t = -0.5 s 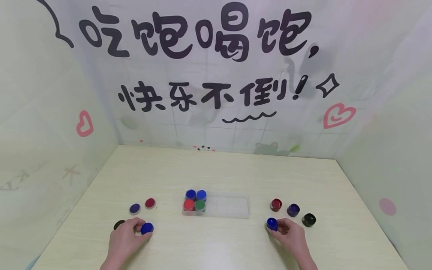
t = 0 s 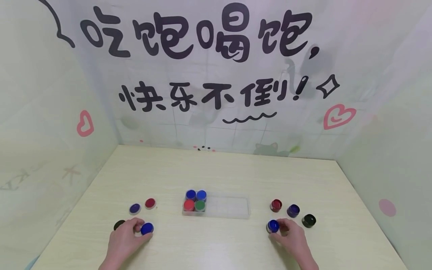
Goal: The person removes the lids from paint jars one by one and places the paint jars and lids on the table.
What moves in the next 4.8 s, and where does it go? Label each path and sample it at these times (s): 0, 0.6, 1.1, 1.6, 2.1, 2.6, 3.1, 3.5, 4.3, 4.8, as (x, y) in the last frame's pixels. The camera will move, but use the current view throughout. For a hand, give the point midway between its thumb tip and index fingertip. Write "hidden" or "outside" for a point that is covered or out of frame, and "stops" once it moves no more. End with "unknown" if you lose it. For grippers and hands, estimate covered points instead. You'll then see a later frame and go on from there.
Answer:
left hand: (142, 228) (159, 209) (179, 201) (184, 200) stops
right hand: (267, 227) (252, 209) (226, 201) (212, 199) (203, 199) (200, 198) stops

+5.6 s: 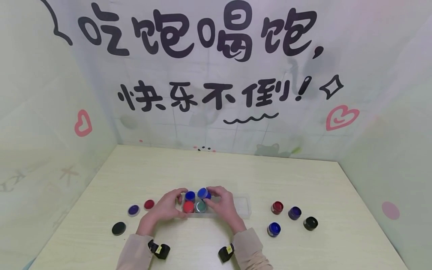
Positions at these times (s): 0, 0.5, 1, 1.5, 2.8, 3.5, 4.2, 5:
light blue jar lid: (203, 193) (203, 190) (201, 188) (204, 184) (203, 186) stops
left hand: (183, 203) (188, 194) (197, 190) (199, 186) (198, 188) (198, 188) (199, 189) (197, 186)

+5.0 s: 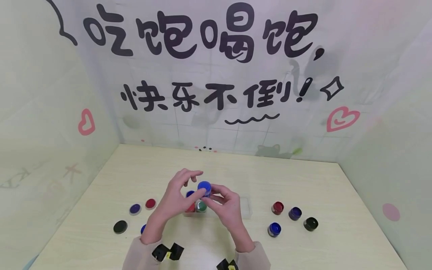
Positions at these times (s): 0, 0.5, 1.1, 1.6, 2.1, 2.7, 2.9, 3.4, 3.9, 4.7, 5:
light blue jar lid: (204, 187) (203, 188) (202, 189) (191, 183) (166, 187) (135, 205) (130, 216) (127, 237) (128, 243) (127, 246) (124, 246)
bright blue paint jar: (206, 192) (205, 193) (204, 194) (208, 192) (224, 194) (257, 203) (271, 207) (292, 222) (288, 234) (288, 237) (288, 238)
left hand: (199, 185) (198, 185) (200, 190) (188, 185) (164, 188) (135, 205) (129, 216) (125, 237) (126, 243) (125, 246) (126, 239)
right hand: (199, 191) (198, 193) (198, 194) (203, 193) (219, 195) (252, 203) (265, 209) (285, 222) (283, 234) (284, 236) (284, 222)

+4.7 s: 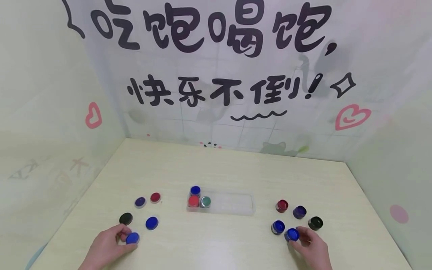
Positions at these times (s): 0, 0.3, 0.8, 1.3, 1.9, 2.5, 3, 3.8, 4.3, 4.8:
green jar lid: (206, 201) (206, 201) (206, 201) (206, 201) (206, 201) (204, 202) (204, 201) (208, 191) (211, 190) (212, 189)
green paint jar: (206, 205) (206, 205) (206, 205) (206, 205) (206, 205) (205, 206) (205, 205) (209, 195) (213, 194) (213, 194)
left hand: (130, 238) (131, 231) (160, 203) (181, 197) (186, 198) (187, 199) (187, 199) (196, 190) (208, 190) (209, 188)
right hand: (287, 234) (288, 221) (258, 208) (225, 198) (208, 198) (200, 202) (200, 202) (203, 194) (206, 194) (206, 193)

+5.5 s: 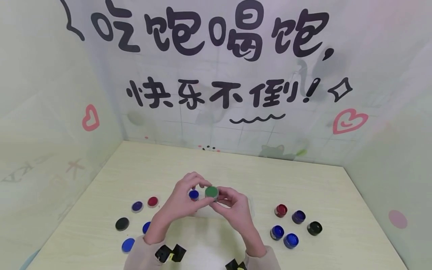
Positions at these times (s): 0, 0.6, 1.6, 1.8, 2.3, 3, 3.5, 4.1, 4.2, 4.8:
green jar lid: (211, 192) (211, 193) (211, 191) (210, 191) (210, 194) (199, 186) (178, 187) (152, 195) (145, 198) (116, 224)
green paint jar: (213, 197) (212, 198) (212, 195) (212, 196) (212, 199) (216, 195) (239, 195) (271, 201) (278, 203) (310, 224)
left hand: (207, 193) (207, 194) (208, 190) (207, 192) (207, 195) (197, 189) (175, 189) (149, 197) (143, 200) (113, 225)
right hand: (205, 196) (205, 196) (205, 195) (204, 195) (204, 198) (210, 197) (232, 197) (264, 204) (272, 207) (303, 224)

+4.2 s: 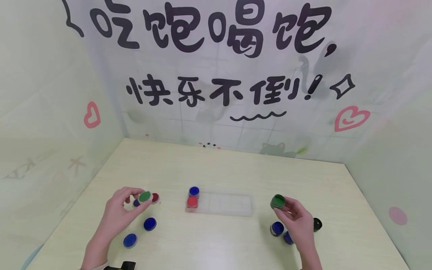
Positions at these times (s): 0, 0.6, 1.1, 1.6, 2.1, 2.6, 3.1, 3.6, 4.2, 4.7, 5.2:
green jar lid: (144, 197) (117, 221) (114, 233) (114, 236) stops
green paint jar: (277, 202) (310, 223) (309, 237) (307, 240) stops
left hand: (143, 198) (114, 222) (113, 233) (114, 236) (113, 237) (117, 221) (159, 200) (180, 197) (186, 198) stops
right hand: (271, 205) (303, 222) (302, 238) (299, 238) (300, 241) (302, 231) (272, 207) (220, 201) (199, 201) (192, 203) (191, 204)

